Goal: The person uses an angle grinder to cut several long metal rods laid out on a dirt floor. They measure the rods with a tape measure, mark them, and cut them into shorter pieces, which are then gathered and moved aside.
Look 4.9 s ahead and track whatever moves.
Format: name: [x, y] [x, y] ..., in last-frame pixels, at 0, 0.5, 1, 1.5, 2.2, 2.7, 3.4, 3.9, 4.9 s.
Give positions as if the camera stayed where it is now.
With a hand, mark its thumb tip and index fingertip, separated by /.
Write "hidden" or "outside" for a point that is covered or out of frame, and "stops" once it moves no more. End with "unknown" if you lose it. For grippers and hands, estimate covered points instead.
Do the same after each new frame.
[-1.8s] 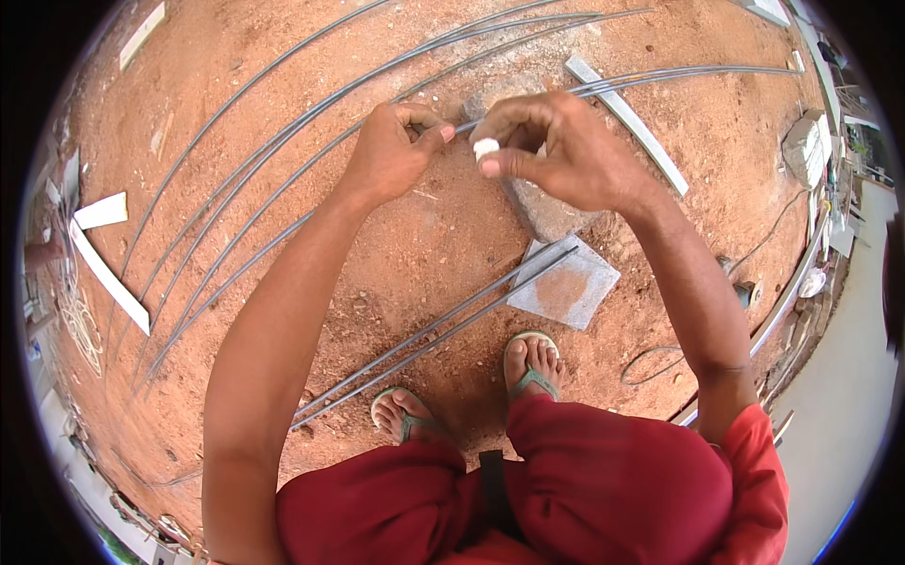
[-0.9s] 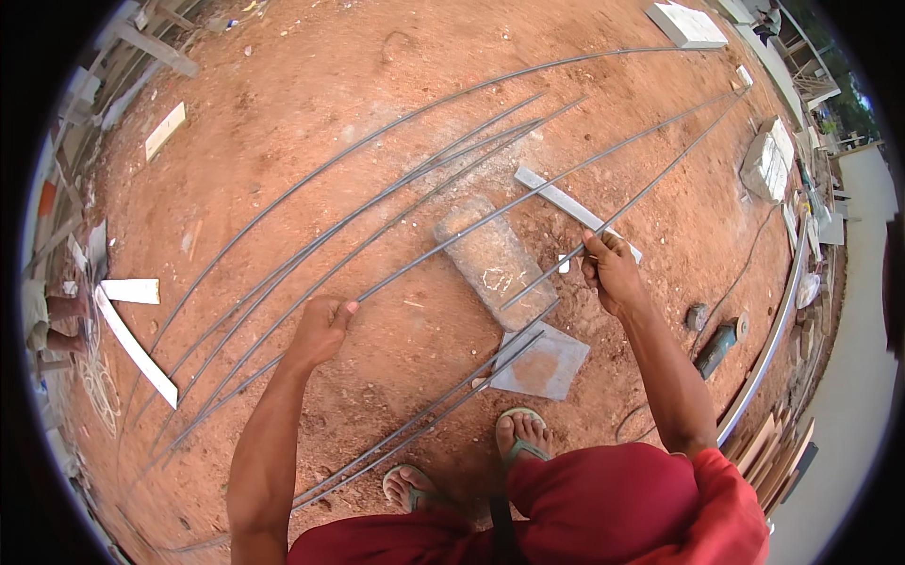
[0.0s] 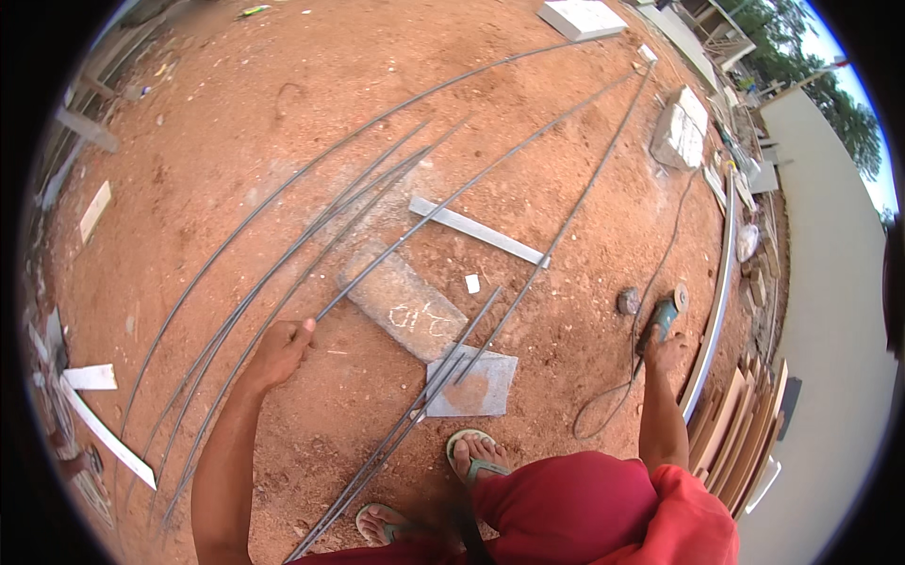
teal angle grinder: [662, 319] [652, 302] [626, 260] [229, 408] [346, 421] [386, 372] [502, 294] [470, 266] [461, 260]
long steel rod: [280, 355] [222, 434] [222, 434] [222, 434] [222, 434] [222, 434] [222, 434] [270, 374] [287, 360]
left hand: [324, 311]/[319, 345] [260, 317]/[255, 349] [437, 320]/[429, 301] [389, 380]/[331, 283] [424, 408]/[410, 367] [456, 407]/[448, 390] [558, 352]/[519, 314] [337, 306]/[330, 322] [338, 310]/[326, 331]
right hand: [668, 336]/[691, 348] [618, 304]/[643, 297] [565, 300]/[585, 273] [365, 405]/[386, 333] [432, 314]/[375, 288] [494, 296]/[422, 280] [518, 271]/[518, 266] [478, 260]/[501, 251] [474, 264]/[494, 250]

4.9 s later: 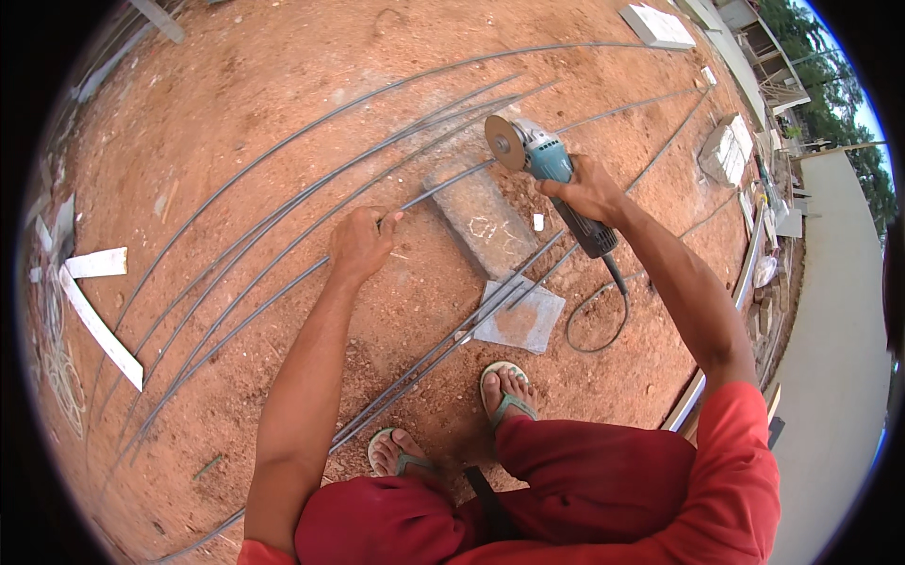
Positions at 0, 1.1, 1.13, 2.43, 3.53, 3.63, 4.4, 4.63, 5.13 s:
teal angle grinder: [554, 169] [551, 168] [550, 167] [554, 170] [555, 171] [555, 171] [558, 178] [567, 187] [642, 218]
left hand: [401, 214]/[381, 235] [402, 214]/[383, 236] [402, 214]/[383, 236] [404, 214]/[386, 237] [403, 217]/[390, 233] [402, 217]/[390, 233] [409, 217]/[398, 233] [406, 215]/[398, 226] [407, 216]/[401, 223]
right hand: [545, 190]/[558, 185] [544, 190]/[557, 186] [544, 190]/[557, 185] [546, 187]/[561, 182] [547, 190]/[562, 186] [547, 190]/[561, 183] [551, 196]/[561, 190] [564, 205]/[580, 172] [640, 215]/[638, 218]

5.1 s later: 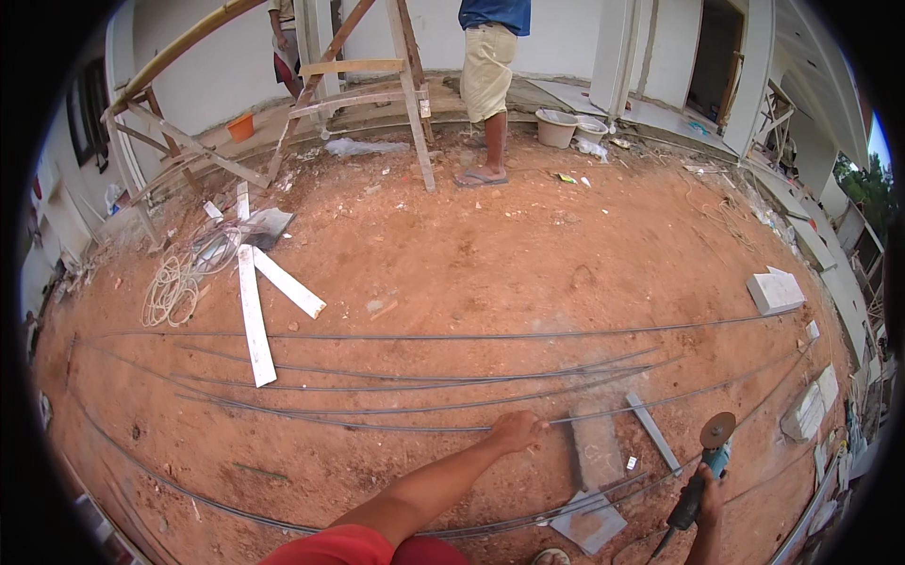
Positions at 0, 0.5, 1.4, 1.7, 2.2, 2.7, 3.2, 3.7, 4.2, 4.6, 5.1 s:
teal angle grinder: [708, 470] [722, 503] [722, 536] [709, 560] outside outside outside hidden hidden hidden hidden
long steel rod: [515, 427] [488, 424] [470, 425] [471, 424] [471, 424] [467, 424] [467, 428] [471, 430] stops
left hand: [548, 426]/[540, 430] [533, 430]/[518, 429] [495, 431]/[477, 432] [497, 429]/[477, 432] [495, 426]/[476, 430] [491, 427]/[475, 430] [493, 430]/[480, 435] [504, 433]/[493, 434] stops
right hand: [707, 467]/[707, 471] [731, 492]/[720, 498] [723, 530]/[719, 541] [712, 554]/outside [691, 564]/outside stops

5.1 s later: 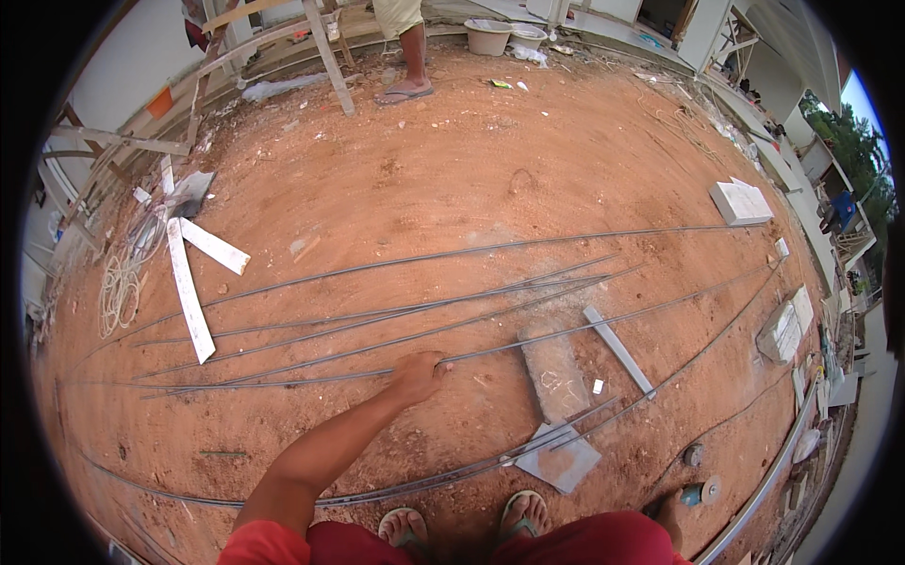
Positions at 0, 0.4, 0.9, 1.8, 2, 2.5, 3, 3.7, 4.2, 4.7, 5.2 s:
long steel rod: [417, 367] [418, 367] [415, 365] [395, 247] [365, 244] [398, 368] [334, 250] [398, 375] [358, 281] [378, 354] [386, 384]
left hand: [453, 365]/[444, 365] [453, 366]/[442, 369] [446, 365]/[435, 363] [389, 226]/[366, 249] [378, 219]/[352, 246] [422, 367]/[402, 377] [348, 225]/[336, 235] [422, 371]/[408, 376] [380, 260]/[357, 273] [399, 350]/[368, 362] [428, 376]/[418, 375]

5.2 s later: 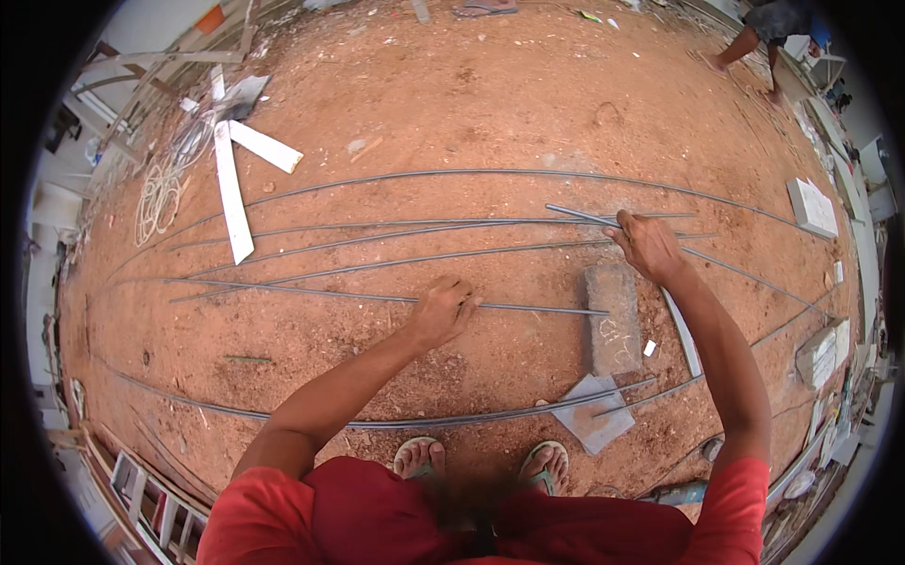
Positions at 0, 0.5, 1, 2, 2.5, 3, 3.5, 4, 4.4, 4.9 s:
long steel rod: [443, 302] [421, 304] [421, 304] [333, 293] [331, 296] [338, 315] [352, 313] stops
shorter steel rod: [707, 257] [488, 250] [444, 253] [433, 238] hidden hidden hidden hidden hidden hidden
bundle of steel rods: [431, 232] [431, 232] [431, 232] [431, 232] [415, 243] [423, 235] [450, 293] [546, 249] [534, 270] [568, 308]
left hand: [487, 301]/[477, 297] [493, 251]/[505, 250] [320, 223]/[335, 226] [346, 258]/[337, 258] [358, 270]/[350, 286] [361, 292]/[355, 308] [343, 251]/[368, 253] [211, 198]/[228, 217] [202, 246]/[205, 293] [382, 300]/[387, 312]
right hand: [610, 234]/[627, 230] [405, 262]/[405, 229] [570, 290]/[572, 276] [550, 259]/[549, 214] [563, 243]/[560, 222] [589, 232]/[594, 215] [629, 311]/[650, 289] [650, 297]/[684, 284] [635, 295]/[655, 284] [640, 298]/[651, 281]

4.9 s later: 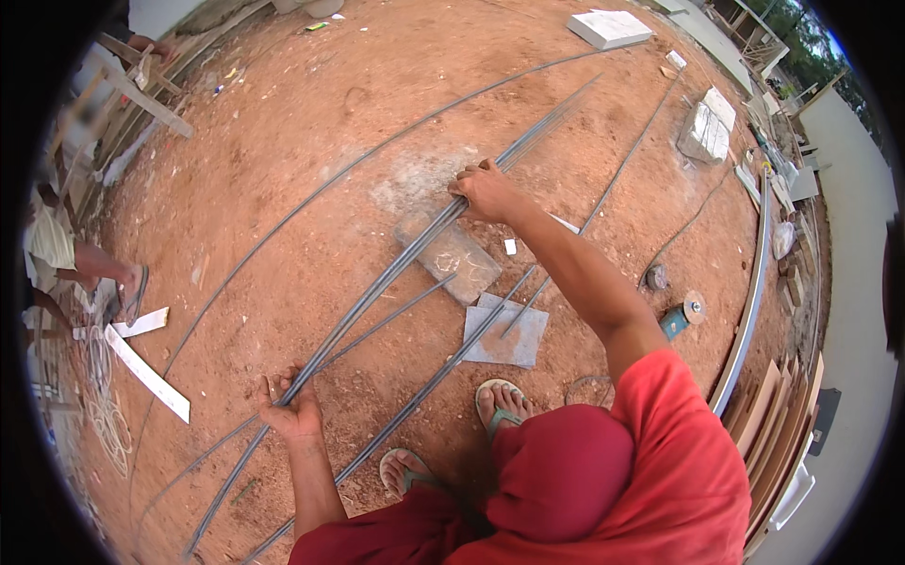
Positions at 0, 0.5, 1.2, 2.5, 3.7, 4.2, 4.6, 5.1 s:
shorter steel rod: [600, 201] [602, 195] [556, 162] [526, 198] [508, 247] hidden hidden hidden
bundle of steel rods: [389, 275] [406, 285] [425, 267] [422, 269] [409, 320] [359, 432] [191, 547] hidden
left hand: [266, 377]/[274, 383] [296, 380]/[303, 378] [300, 378]/[315, 370] [282, 394]/[308, 365] [289, 394]/[303, 398] [200, 471]/[212, 488] unknown
right hand: [458, 217]/[457, 196] [565, 244]/[579, 259] [494, 203]/[494, 216] [393, 326]/[383, 314] [388, 335]/[380, 326] [347, 396]/[349, 388] unknown

